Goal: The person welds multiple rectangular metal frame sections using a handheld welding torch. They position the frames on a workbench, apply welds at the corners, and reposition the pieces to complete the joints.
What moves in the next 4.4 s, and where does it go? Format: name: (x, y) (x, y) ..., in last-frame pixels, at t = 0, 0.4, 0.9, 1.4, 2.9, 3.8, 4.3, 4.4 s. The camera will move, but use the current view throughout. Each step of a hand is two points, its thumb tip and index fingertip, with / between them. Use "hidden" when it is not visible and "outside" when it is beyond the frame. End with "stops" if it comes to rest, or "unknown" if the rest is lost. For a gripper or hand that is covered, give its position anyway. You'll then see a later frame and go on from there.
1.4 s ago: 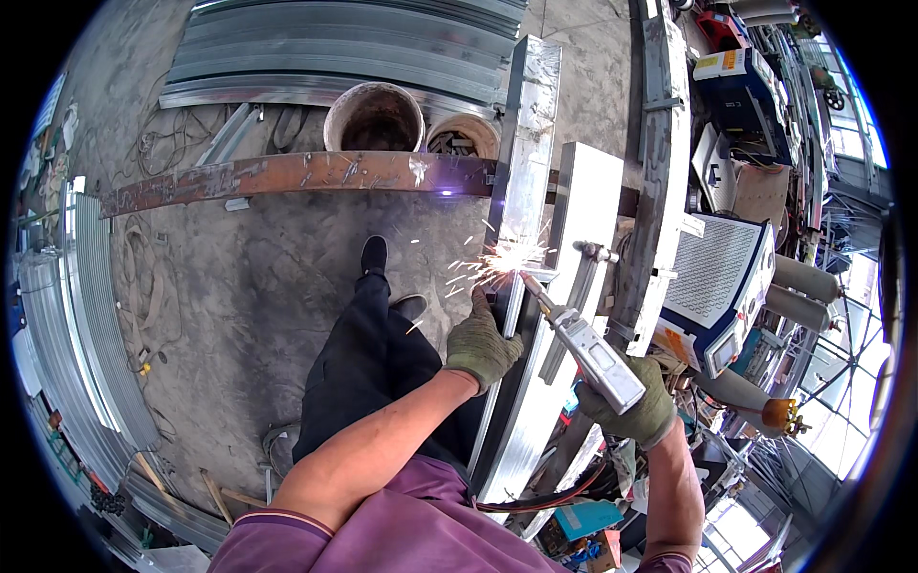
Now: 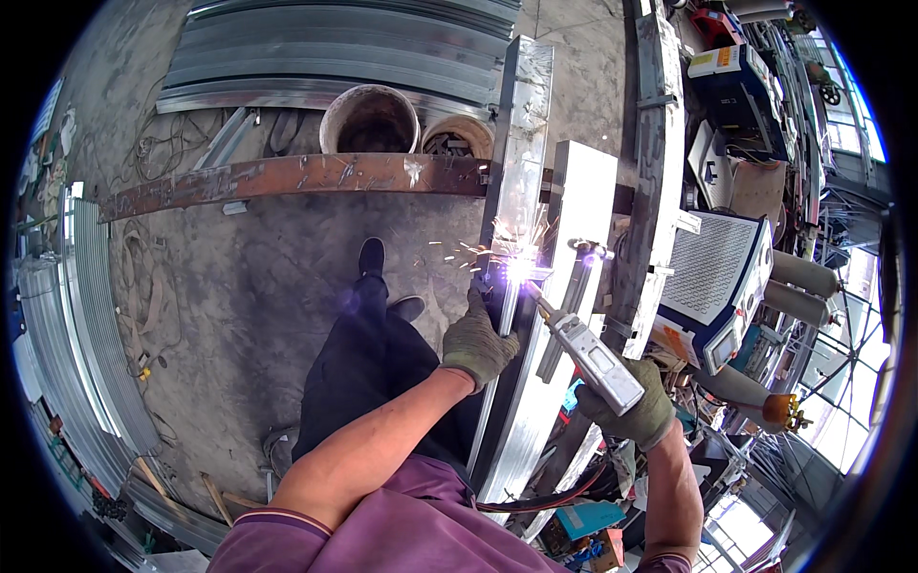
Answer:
silver handheld welding torch: (591, 358) (592, 361) (590, 364) (612, 379) (586, 453) (678, 411) (550, 327) (531, 349)
left hand: (513, 338)/(469, 292) (512, 335)/(470, 291) (516, 331)/(465, 288) (516, 340)/(464, 288) (516, 536)/(506, 519) (598, 513)/(593, 499) (476, 379)/(483, 357) (466, 387)/(483, 363)
right hand: (583, 396)/(585, 369) (584, 398)/(587, 372) (583, 400)/(585, 375) (587, 415)/(593, 396) (458, 481)/(464, 465) (489, 489)/(498, 476) (429, 463)/(429, 463) (427, 480)/(433, 482)

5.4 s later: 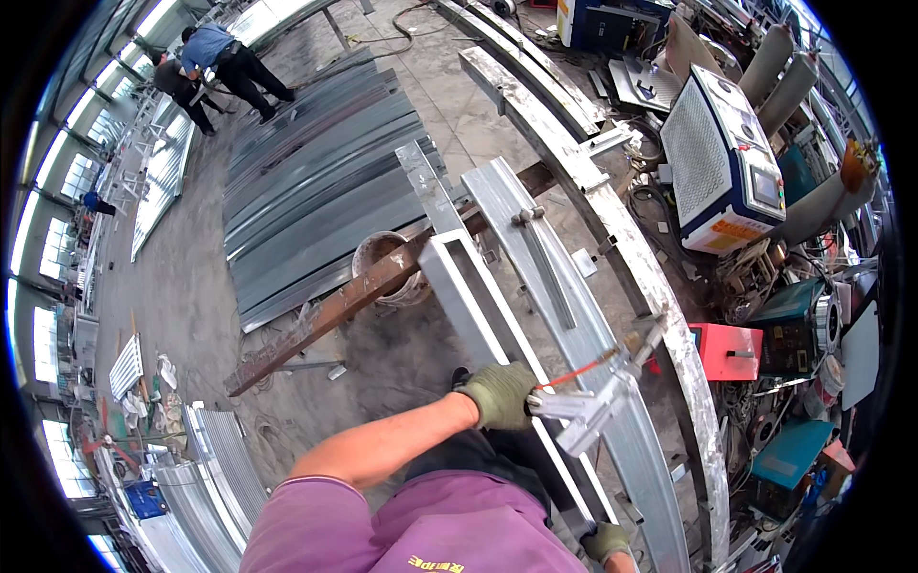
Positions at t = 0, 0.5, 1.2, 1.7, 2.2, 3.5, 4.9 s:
silver handheld welding torch: (602, 404) (476, 335) (443, 366) (471, 354) (488, 351) (485, 383) (375, 388)
long narrow rectangular metal frame: (528, 404) (527, 456) (525, 461) (488, 450) (474, 436) (473, 427) (365, 446)
left hand: (521, 415)/(521, 396) (450, 394)/(444, 376) (430, 429)/(419, 424) (444, 422)/(433, 419) (460, 415)/(456, 411) (447, 447)/(433, 420) (343, 413)/(311, 404)
right hand: (581, 537)/(594, 532) (565, 526)/(567, 524) (592, 492)/(591, 488) (597, 476)/(607, 462) (541, 476)/(562, 433) (582, 444)/(577, 427) (377, 421)/(377, 409)

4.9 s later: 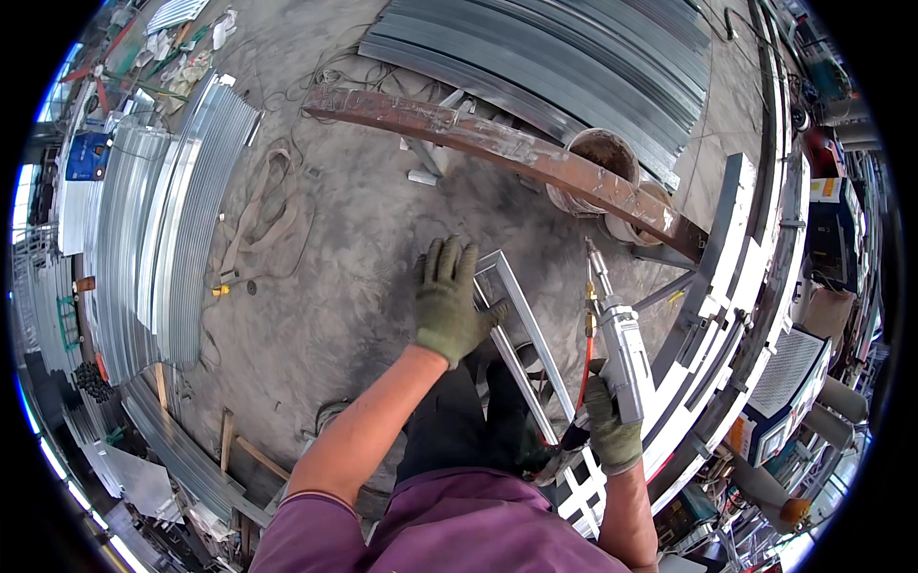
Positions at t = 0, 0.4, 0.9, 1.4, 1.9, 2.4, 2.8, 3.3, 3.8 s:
silver handheld welding torch: (622, 355) (590, 353) (571, 365) (559, 369) (551, 370) (546, 371) stops
left hand: (508, 304)/(475, 251) (515, 305)/(484, 251) (521, 317)/(488, 256) (527, 314)/(493, 257) (524, 305)/(492, 256) (520, 307)/(494, 258) (523, 307)/(495, 256) (530, 317)/(494, 262) (525, 314)/(495, 262)
right hand: (588, 385)/(591, 367) (561, 384)/(566, 367) (541, 394)/(549, 376) (532, 404)/(540, 382) (524, 406)/(530, 384) (518, 407)/(526, 386) (516, 406)/(526, 389) (523, 409)/(529, 402) (514, 408)/(525, 392)

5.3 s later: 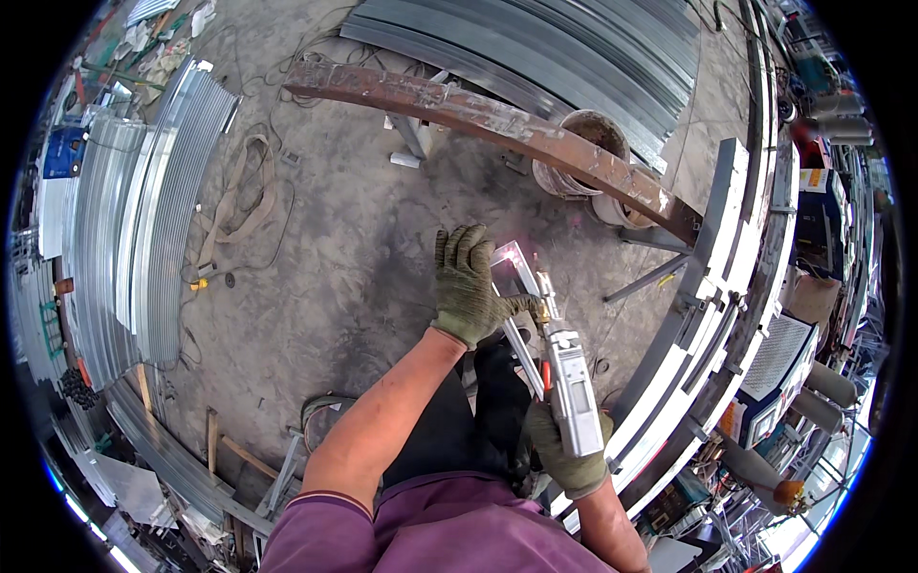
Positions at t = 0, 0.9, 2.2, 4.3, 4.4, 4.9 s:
silver handheld welding torch: (571, 384) (593, 376) (604, 426) (525, 367) stops
long narrow rectangular metal frame: (552, 387) (552, 387) (566, 407) (569, 420) stops
left hand: (527, 304)/(494, 242) (487, 301)/(461, 257) (527, 382)/(564, 346) (476, 461)/(485, 439) stops
right hand: (533, 411)/(544, 399) (557, 404)/(567, 396) (558, 443)/(574, 428) (476, 383)/(486, 380) stops

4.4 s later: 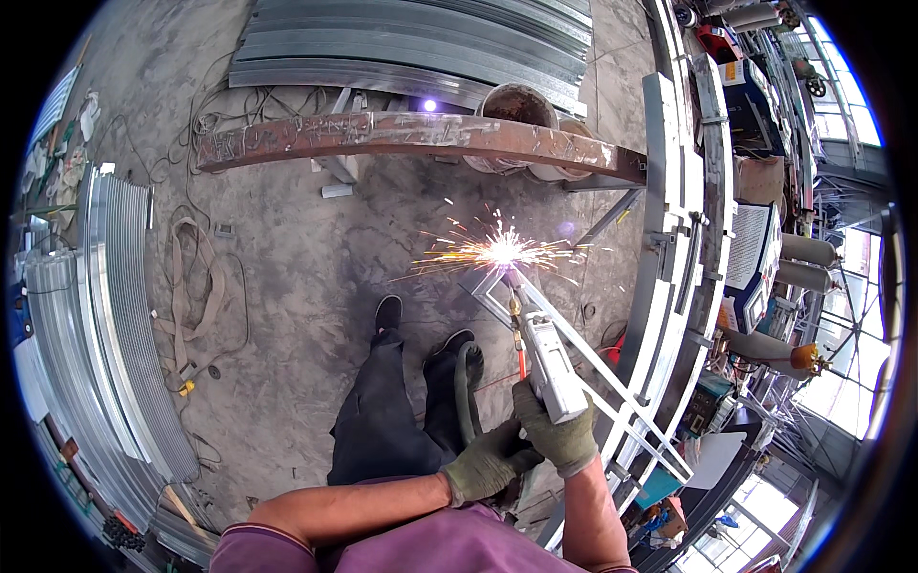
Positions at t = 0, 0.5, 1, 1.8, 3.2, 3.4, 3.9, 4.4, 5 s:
silver handheld welding torch: (548, 361) (548, 363) (548, 368) (542, 377) (451, 429) (421, 400) (420, 373) (417, 370) (418, 365)
left hand: (541, 455)/(537, 431) (544, 457)/(540, 432) (548, 460)/(542, 434) (535, 468)/(529, 446) (358, 468)/(356, 446) (320, 429)/(326, 408) (310, 395)/(315, 379) (305, 389)/(312, 375) (306, 385)/(312, 378)
right hand: (516, 394)/(523, 389) (516, 394)/(522, 389) (517, 396)/(523, 392) (511, 405)/(519, 400) (409, 425)/(421, 416) (380, 384)/(389, 381) (386, 347)/(397, 348) (385, 343)/(394, 344) (380, 336)/(395, 336)

